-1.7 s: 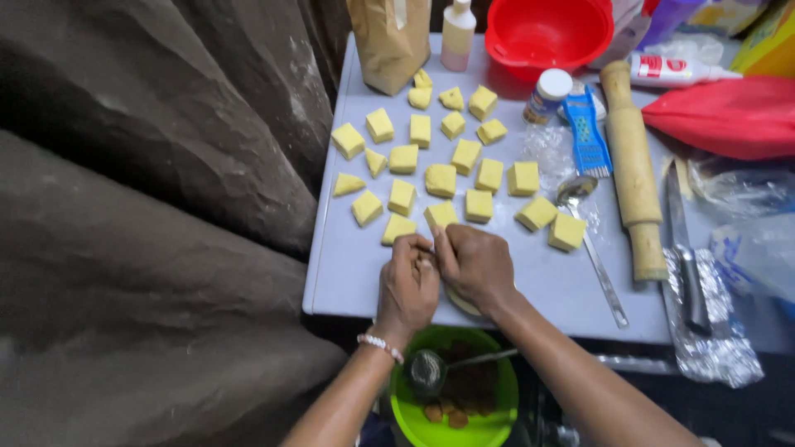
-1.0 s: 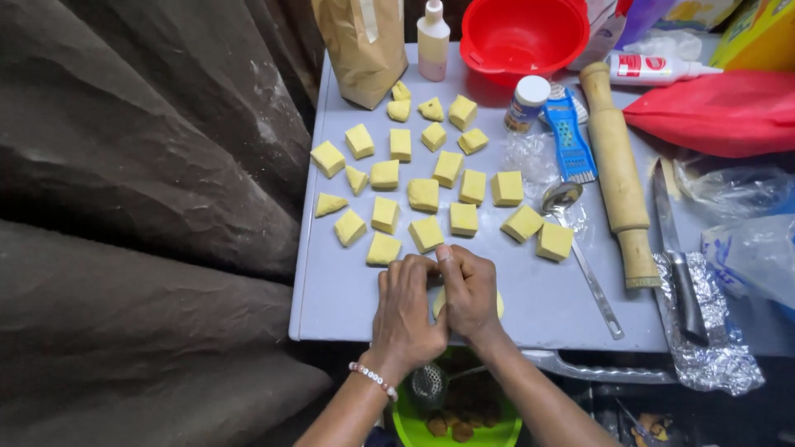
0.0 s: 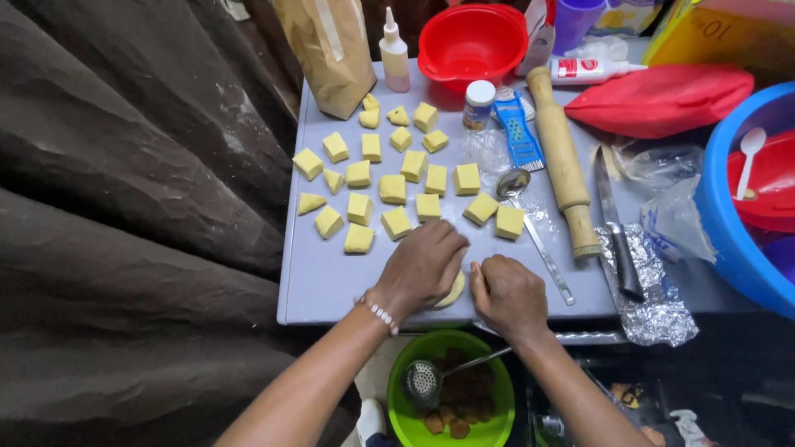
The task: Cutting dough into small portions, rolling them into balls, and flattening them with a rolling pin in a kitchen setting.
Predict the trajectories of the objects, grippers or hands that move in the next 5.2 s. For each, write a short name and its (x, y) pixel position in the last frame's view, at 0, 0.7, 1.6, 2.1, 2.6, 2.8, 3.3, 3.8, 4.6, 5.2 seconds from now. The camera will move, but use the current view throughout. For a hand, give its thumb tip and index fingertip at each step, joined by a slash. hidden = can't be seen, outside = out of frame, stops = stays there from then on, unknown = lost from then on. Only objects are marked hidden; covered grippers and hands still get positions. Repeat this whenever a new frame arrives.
round yellow dough disc: (447, 287) (447, 294) (433, 287) (426, 283) (428, 283) (427, 280) (443, 288) (435, 287) (429, 284) (430, 283)
left hand: (468, 250)/(463, 249) (476, 243)/(479, 222) (488, 269)/(481, 246) (488, 269)/(487, 260) (500, 304)/(495, 257) (497, 290)/(488, 258) (451, 283)/(441, 262) (442, 284)/(407, 273) (424, 281)/(427, 268) (428, 290)/(425, 258)
right hand: (474, 266)/(489, 287) (484, 276)/(489, 286) (491, 261)/(499, 281) (496, 262)/(501, 282) (501, 261)/(500, 278) (498, 260)/(500, 279) (495, 259)/(499, 284) (469, 298)/(456, 264) (436, 316)/(429, 268) (410, 328)/(431, 267)

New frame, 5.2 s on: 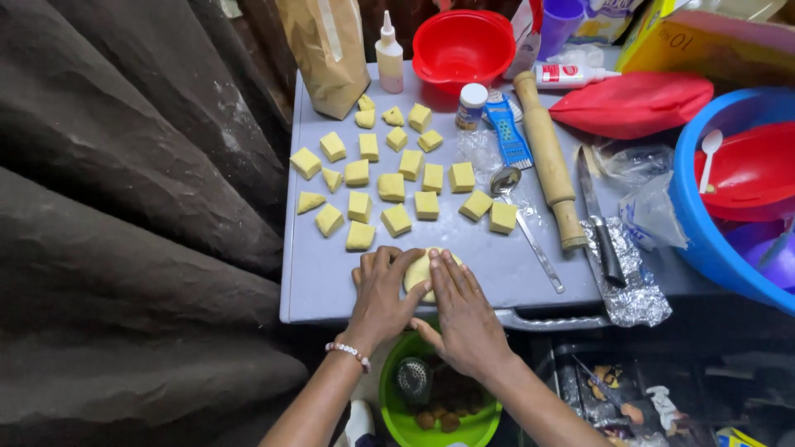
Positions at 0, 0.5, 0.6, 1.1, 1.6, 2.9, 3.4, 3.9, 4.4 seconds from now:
wooden rolling pin: (549, 158) (549, 153) (548, 153) (535, 163) (539, 191) (422, 285) (420, 283) (420, 295) (426, 298)
left hand: (427, 282)/(423, 252) (444, 299)/(422, 253) (442, 299)/(424, 254) (438, 287)/(426, 255) (424, 285)/(427, 261) (317, 268)/(321, 258) (311, 278)/(313, 254) (315, 293)/(321, 281) (318, 294)/(320, 298)
right hand: (411, 320)/(431, 260) (548, 184)/(576, 176) (553, 176)/(578, 173) (526, 173)/(549, 180) (542, 226)/(553, 205) (487, 234)/(501, 263) (491, 233)/(495, 240) (491, 250)/(496, 257) (497, 254)/(505, 284)

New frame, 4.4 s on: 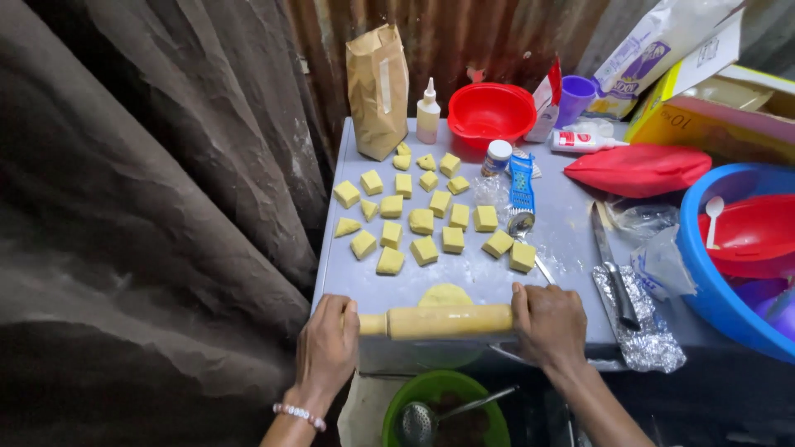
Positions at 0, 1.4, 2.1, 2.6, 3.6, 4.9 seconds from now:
wooden rolling pin: (450, 322) (445, 309) (441, 299) (442, 273) (438, 322) (474, 333)
left hand: (351, 307)/(351, 312) (348, 302)/(349, 272) (342, 284)/(349, 267) (344, 253)/(350, 227) (331, 330)/(337, 313) (409, 284)/(413, 281)
right hand: (518, 287)/(524, 319) (500, 285)/(519, 263) (498, 261)/(517, 244) (499, 227)/(520, 219) (492, 312)/(512, 284) (517, 365)/(533, 333)

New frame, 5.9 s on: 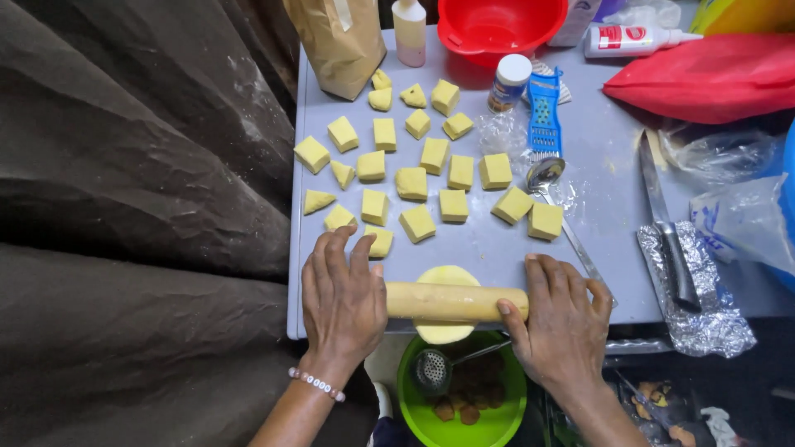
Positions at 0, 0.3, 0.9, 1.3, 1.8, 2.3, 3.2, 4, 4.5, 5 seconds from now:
round yellow dough disc: (446, 304) (446, 304) (446, 304) (453, 304) (453, 280) (453, 280) (453, 280) (465, 283) stops
wooden rolling pin: (455, 303) (451, 322) (467, 362) (518, 387) (480, 321) (460, 278) (456, 293) (496, 373) (540, 392) (561, 385)
left hand: (377, 268)/(369, 236) (373, 311)/(372, 275) (417, 304)/(407, 265) (449, 282)/(430, 300) (378, 291)/(365, 304) (354, 246)/(359, 224) (364, 274)/(350, 231) (454, 278)/(470, 230) (455, 264)/(451, 256) (416, 326)/(429, 341)
right hand: (503, 301)/(531, 260) (501, 339)/(521, 292) (514, 386)/(540, 344) (567, 417)/(590, 374) (531, 340)/(547, 296) (531, 237)/(548, 236) (531, 273)/(552, 238) (552, 407)/(567, 369) (596, 438)/(609, 402) (606, 415)/(621, 377)

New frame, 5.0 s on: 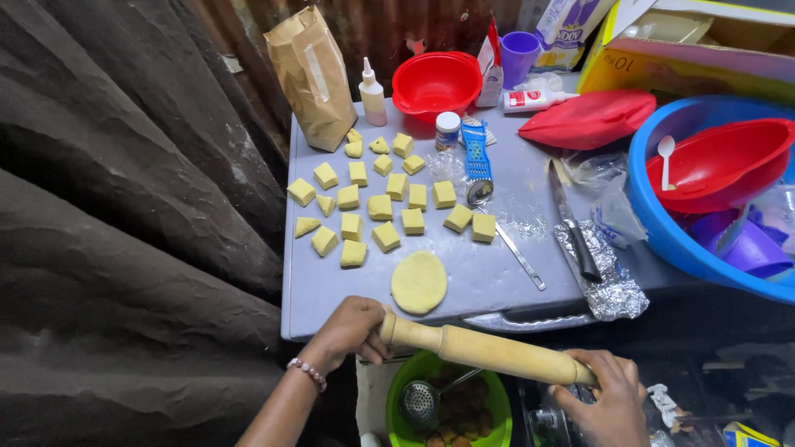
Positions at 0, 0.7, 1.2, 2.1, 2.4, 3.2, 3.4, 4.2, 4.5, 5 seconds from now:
wooden rolling pin: (507, 355) (439, 276) (431, 281) (539, 230) (533, 181) (512, 172) stops
black-handled knife: (570, 222) (570, 222) (570, 222) (570, 222) (570, 222) (573, 219) (581, 234) (445, 325) (434, 330) (432, 333)
left hand: (386, 312)/(397, 327) (357, 235)/(348, 226) (361, 248)/(338, 221) (444, 294)/(436, 264) (459, 310)/(445, 259) (456, 312)/(439, 262) (422, 283)/(410, 255) (400, 274)/(405, 280) (406, 285)/(400, 263) (404, 285)/(401, 266)
right hand: (555, 390)/(564, 358) (468, 264)/(487, 261) (450, 263)/(475, 269) (527, 266)/(552, 250) (530, 216)/(557, 183) (586, 252)/(593, 241) (575, 267)/(596, 251) (458, 365)/(461, 329) (442, 374)/(445, 332) (433, 375)/(439, 330)

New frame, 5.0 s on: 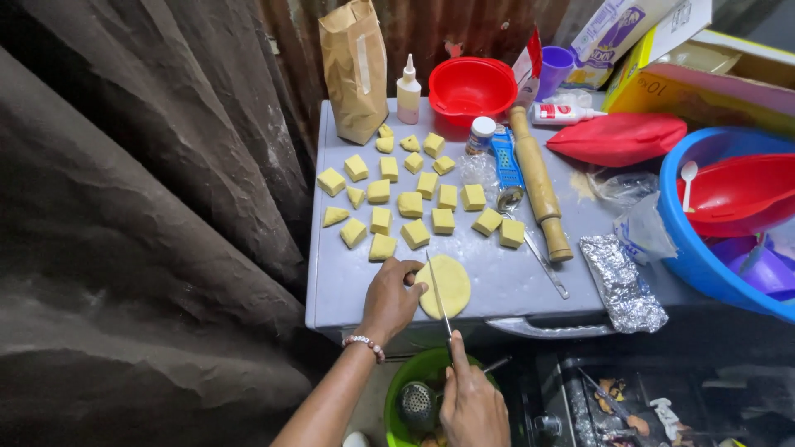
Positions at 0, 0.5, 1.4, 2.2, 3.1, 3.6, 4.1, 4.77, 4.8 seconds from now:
black-handled knife: (448, 333) (470, 340) (464, 324) (470, 346) (440, 377) (447, 378) (413, 381) (394, 368) (393, 366)
curved yellow dough strip: hidden hidden hidden hidden (403, 305) (405, 305) (385, 294) stops
left hand: (424, 283)/(421, 264) (427, 276)/(426, 253) (434, 278)/(428, 254) (430, 280)/(420, 260) (392, 311)/(388, 280) (397, 314)/(391, 291) (374, 309)/(368, 285) stops
right hand: (448, 374)/(456, 330) (472, 378)/(481, 336) (467, 370)/(474, 326) (466, 385)/(472, 340) (450, 400)/(455, 362) (456, 406)/(459, 368) (435, 399)/(433, 358) (430, 396)/(426, 355) (430, 396)/(426, 356)

